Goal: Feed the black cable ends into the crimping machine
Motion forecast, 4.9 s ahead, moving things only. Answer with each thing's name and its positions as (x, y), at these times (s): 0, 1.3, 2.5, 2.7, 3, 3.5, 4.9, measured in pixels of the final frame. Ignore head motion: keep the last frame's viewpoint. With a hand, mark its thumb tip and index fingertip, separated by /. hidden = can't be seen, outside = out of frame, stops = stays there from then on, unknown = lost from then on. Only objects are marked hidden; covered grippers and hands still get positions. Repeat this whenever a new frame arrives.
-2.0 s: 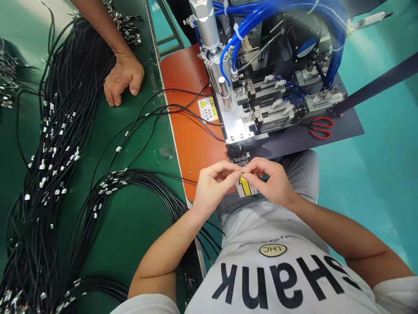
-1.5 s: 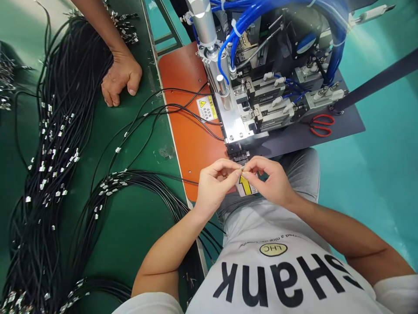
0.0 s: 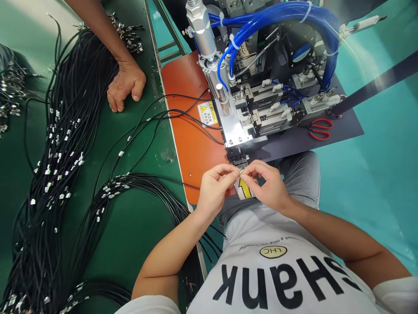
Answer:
left hand: (240, 172)/(238, 173) (238, 172)/(235, 173) (246, 179)/(243, 178) (246, 179)/(243, 178) (246, 180)/(244, 179) (242, 176)/(241, 179) (240, 178)/(240, 179)
right hand: (244, 176)/(245, 179) (242, 176)/(243, 179) (252, 177)/(250, 180) (253, 177)/(252, 180) (250, 178)/(252, 180) (248, 177)/(246, 177) (243, 178)/(245, 177)

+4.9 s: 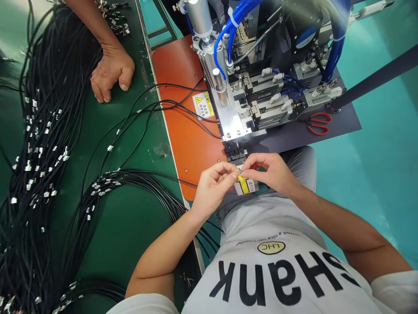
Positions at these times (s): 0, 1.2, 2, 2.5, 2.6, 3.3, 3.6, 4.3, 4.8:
black cable with white label: (180, 181) (180, 180) (183, 182) (178, 181) (179, 182) (178, 177) (178, 160) (184, 158) (184, 158)
left hand: (239, 173)/(238, 175) (238, 173)/(236, 174) (245, 183)/(243, 182) (240, 173)/(238, 173) (240, 174)/(237, 174) (241, 196)/(250, 193) (233, 156)/(239, 154) (232, 158)/(241, 151) (232, 157)/(241, 150)
right hand: (241, 174)/(243, 173) (242, 172)/(241, 173) (247, 178)/(246, 180) (245, 171)/(243, 171) (246, 171)/(244, 173) (253, 188)/(257, 190) (246, 149)/(250, 152) stops

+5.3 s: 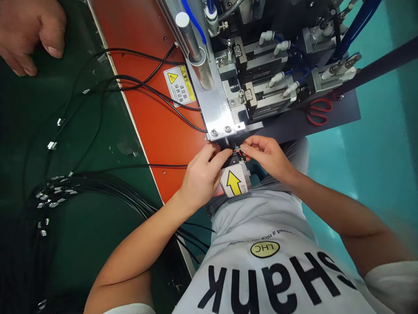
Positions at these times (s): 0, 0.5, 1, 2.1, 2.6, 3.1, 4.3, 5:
black cable with white label: (155, 165) (155, 164) (155, 163) (148, 165) (147, 165) (146, 165) (147, 164) (144, 165)
left hand: (220, 162)/(233, 152) (223, 161)/(233, 152) (224, 161)/(234, 152) (223, 162)/(232, 152) (223, 162)/(232, 152) (224, 163)/(232, 155) (220, 163)/(229, 155) (202, 177)/(212, 160)
right hand: (240, 147)/(244, 152) (240, 146)/(244, 151) (243, 147)/(245, 151) (239, 146)/(242, 149) (239, 146)/(243, 149) (237, 148)/(236, 147) (244, 150)/(244, 154) (240, 143)/(243, 152)

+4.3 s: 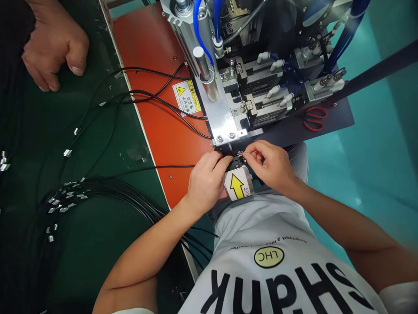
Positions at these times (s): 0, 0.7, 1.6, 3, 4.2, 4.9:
black cable with white label: (161, 167) (159, 166) (128, 168) (128, 114) stops
black cable with white label: hidden hidden hidden outside (89, 208) (148, 229)
left hand: (224, 166)/(232, 158) (208, 179)/(217, 163) (204, 170)/(210, 152) outside/(25, 193) (201, 209)/(202, 193) (237, 212)/(240, 207)
right hand: (246, 154)/(246, 157) (242, 147)/(245, 155) (267, 169)/(264, 170) (285, 217)/(280, 208) (230, 226)/(227, 236) (267, 185)/(260, 187)

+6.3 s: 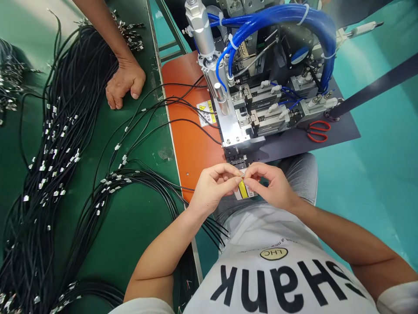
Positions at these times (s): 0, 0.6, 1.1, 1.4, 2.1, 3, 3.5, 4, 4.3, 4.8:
right hand: (246, 179)/(247, 184) (245, 176)/(246, 181) (245, 173)/(248, 174) (246, 179)/(248, 176) (246, 180)/(249, 181) (242, 176)/(243, 175) stops

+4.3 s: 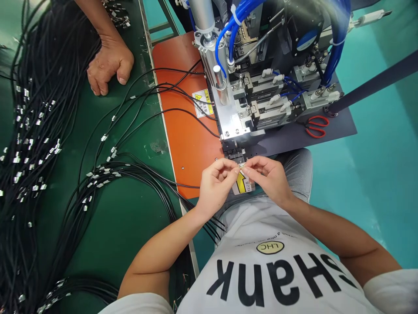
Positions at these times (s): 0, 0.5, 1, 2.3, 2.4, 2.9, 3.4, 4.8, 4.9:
black cable with white label: (180, 185) (180, 184) (180, 174) (181, 157) (182, 157) (180, 157) (179, 158) (181, 155) (181, 155)
left hand: (244, 169)/(238, 171) (245, 170)/(240, 171) (245, 179)/(247, 176) (229, 158)/(239, 151) stops
right hand: (241, 171)/(244, 171) (245, 166)/(245, 169) (248, 173)/(251, 178) (244, 146)/(247, 149) (244, 145)/(247, 150) (244, 145)/(246, 146) (245, 145)/(245, 148) (245, 140)/(244, 145) (242, 143)/(243, 146)

